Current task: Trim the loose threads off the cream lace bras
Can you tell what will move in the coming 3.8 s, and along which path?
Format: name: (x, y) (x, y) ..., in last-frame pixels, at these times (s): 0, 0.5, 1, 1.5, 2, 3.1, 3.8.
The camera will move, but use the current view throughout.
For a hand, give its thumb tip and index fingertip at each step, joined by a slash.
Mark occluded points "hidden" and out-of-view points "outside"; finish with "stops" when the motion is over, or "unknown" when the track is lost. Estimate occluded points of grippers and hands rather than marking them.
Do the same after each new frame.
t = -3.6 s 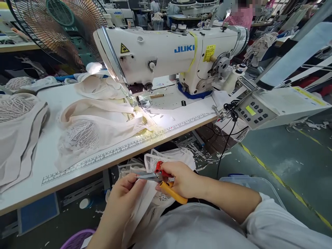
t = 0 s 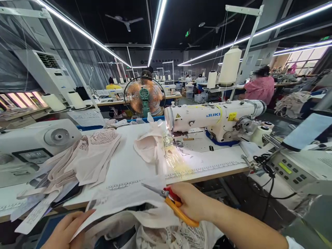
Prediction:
orange and red handled scissors: (171, 201) outside outside (233, 229) (219, 221) (206, 192) (211, 211)
cream lace bra: (130, 207) outside outside outside outside (181, 218) (180, 228)
right hand: (173, 209)/(178, 206) outside outside outside/(231, 245) (222, 248)/(225, 230) (195, 206)/(201, 202) (198, 211)/(203, 209)

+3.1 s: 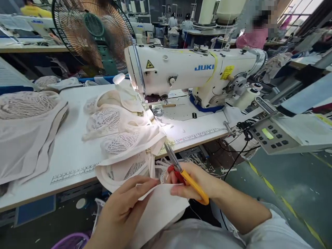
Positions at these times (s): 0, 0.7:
orange and red handled scissors: (184, 175) (188, 191)
left hand: (145, 195)/(159, 184) (151, 192)/(149, 194)

